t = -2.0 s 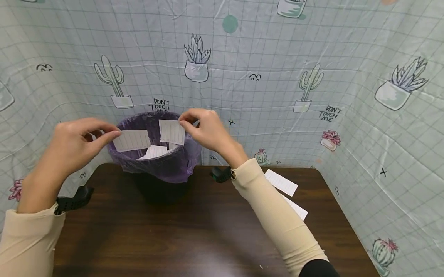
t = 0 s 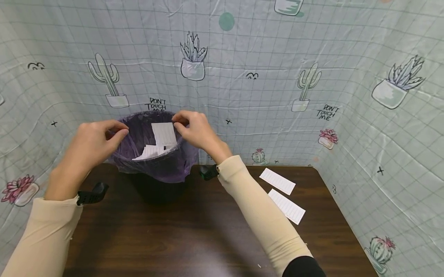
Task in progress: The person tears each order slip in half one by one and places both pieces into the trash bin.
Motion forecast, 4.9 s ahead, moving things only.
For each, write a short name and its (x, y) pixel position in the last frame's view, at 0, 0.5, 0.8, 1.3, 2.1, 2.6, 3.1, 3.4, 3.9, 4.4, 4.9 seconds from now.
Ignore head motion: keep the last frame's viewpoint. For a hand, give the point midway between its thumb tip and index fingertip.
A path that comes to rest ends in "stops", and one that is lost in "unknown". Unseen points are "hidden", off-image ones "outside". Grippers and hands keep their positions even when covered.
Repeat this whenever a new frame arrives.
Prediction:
white lined order slip: (277, 181) (277, 181) (277, 181) (277, 181) (278, 179) (277, 180) (276, 180) (276, 179) (273, 176) (241, 199) (229, 205)
left hand: (131, 131) (147, 136) (162, 144) (190, 169) (201, 192) (209, 204) (218, 204) (221, 204) (226, 205) (224, 200) (219, 198)
right hand: (176, 123) (193, 127) (214, 136) (252, 161) (287, 178) (288, 179) (287, 181) (287, 182) (284, 177) (252, 196) (239, 200)

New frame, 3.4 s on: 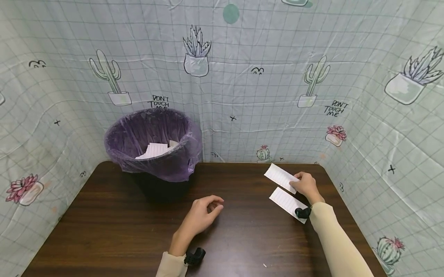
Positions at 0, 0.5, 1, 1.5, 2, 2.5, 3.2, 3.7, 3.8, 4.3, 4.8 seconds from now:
white lined order slip: (282, 178) (279, 175) (245, 198) (233, 206) (231, 209) (227, 214) (224, 217) (224, 216) (224, 216) (226, 221) (225, 223)
right hand: (293, 180) (290, 175) (257, 194) (244, 199) (241, 201) (236, 206) (234, 208) (232, 207) (231, 206) (230, 207) (228, 211)

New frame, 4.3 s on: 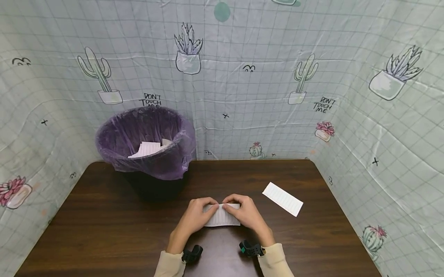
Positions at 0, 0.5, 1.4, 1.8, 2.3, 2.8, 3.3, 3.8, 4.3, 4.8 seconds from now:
white lined order slip: (221, 215) (220, 218) (216, 219) (218, 212) (219, 210) (219, 211) (220, 208) stops
left hand: (220, 205) (219, 206) (218, 205) (214, 201) (208, 201) (207, 202) stops
right hand: (224, 204) (222, 207) (222, 208) (228, 201) (235, 198) stops

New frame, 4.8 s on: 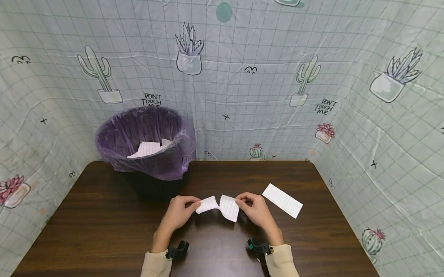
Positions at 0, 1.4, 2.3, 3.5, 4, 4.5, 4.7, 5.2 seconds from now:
torn half of lined paper slip: hidden hidden hidden (204, 207) (203, 207) (203, 206) (203, 208) (186, 206)
torn half of lined paper slip: hidden hidden hidden (238, 202) (239, 202) (235, 203) (231, 203) (221, 196)
left hand: (203, 202) (202, 203) (201, 202) (198, 202) (196, 201) (197, 199) (196, 200) (181, 197)
right hand: (237, 200) (239, 199) (242, 198) (247, 196) (248, 195) (244, 196) (239, 195) (230, 186)

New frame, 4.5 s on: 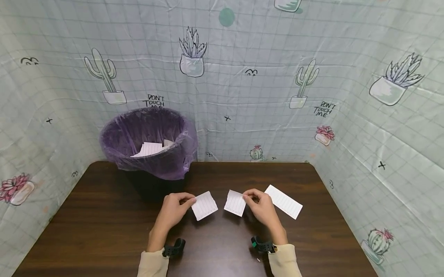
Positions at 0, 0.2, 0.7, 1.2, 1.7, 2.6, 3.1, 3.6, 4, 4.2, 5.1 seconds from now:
torn half of lined paper slip: (204, 205) (204, 208) (187, 205) (176, 194) (149, 165) (133, 140) (128, 138) (125, 138) (124, 137) (126, 136) (128, 137)
torn half of lined paper slip: (235, 203) (232, 203) (222, 196) (214, 180) (191, 164) (165, 133) stops
left hand: (198, 199) (197, 200) (182, 196) (170, 184) (142, 157) (124, 134) (121, 131) (115, 130) (117, 127) (118, 125) (121, 127)
right hand: (244, 196) (240, 195) (230, 186) (221, 170) (200, 152) (175, 124) (176, 120) stops

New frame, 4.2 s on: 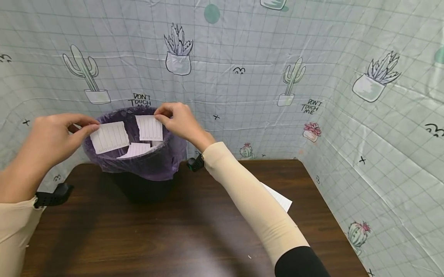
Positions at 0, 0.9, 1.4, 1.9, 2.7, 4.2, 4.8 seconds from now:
white lined order slip: (279, 199) (279, 199) (279, 199) (279, 199) (279, 199) (279, 199) (270, 197)
left hand: (101, 126) (104, 128) (105, 128) (102, 129) (116, 131) (195, 190) (211, 195)
right hand: (158, 117) (161, 119) (159, 119) (158, 120) (165, 118) (264, 181) (284, 190)

